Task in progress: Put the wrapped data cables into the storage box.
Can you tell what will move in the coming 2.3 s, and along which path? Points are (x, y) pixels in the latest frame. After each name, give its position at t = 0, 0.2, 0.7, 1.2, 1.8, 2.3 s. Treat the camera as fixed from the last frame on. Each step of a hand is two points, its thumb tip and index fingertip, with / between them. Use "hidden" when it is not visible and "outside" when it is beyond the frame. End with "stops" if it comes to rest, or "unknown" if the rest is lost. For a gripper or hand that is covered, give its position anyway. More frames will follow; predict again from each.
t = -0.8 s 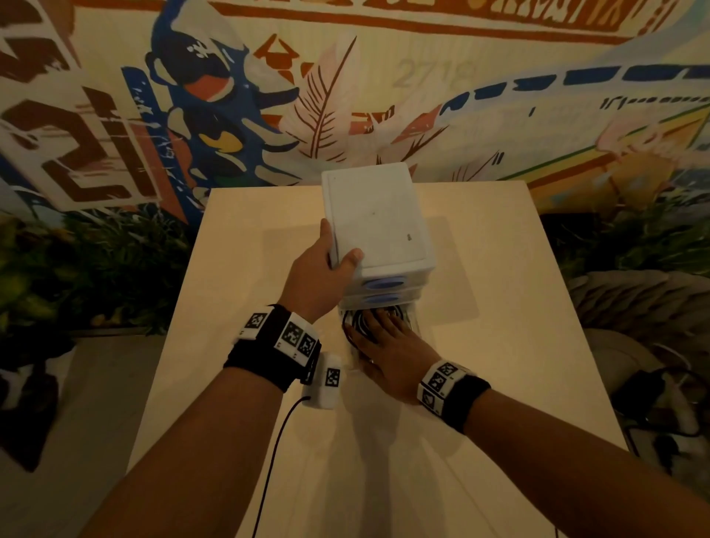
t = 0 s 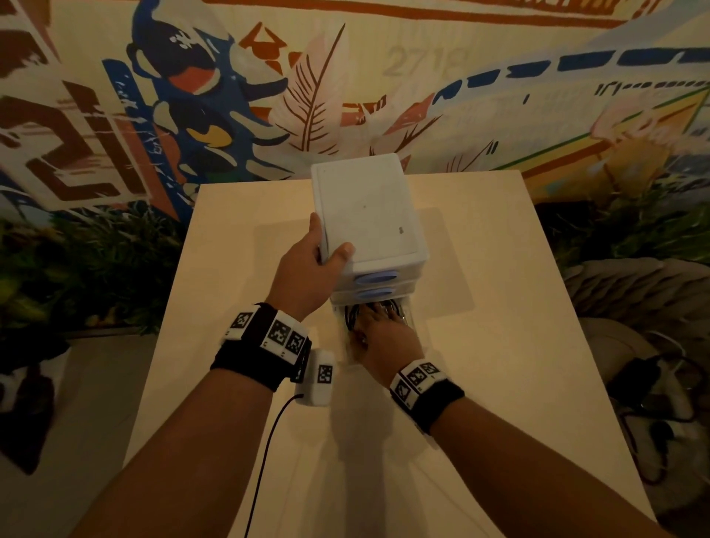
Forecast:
clear plastic drawer: (375, 331) (375, 331) (375, 331) (377, 332) (378, 323) (373, 305)
right hand: (354, 331)/(357, 317) (354, 332)/(354, 305) (371, 335)/(357, 310) (390, 356)/(394, 372) (386, 339)/(382, 329) (376, 304)/(372, 298)

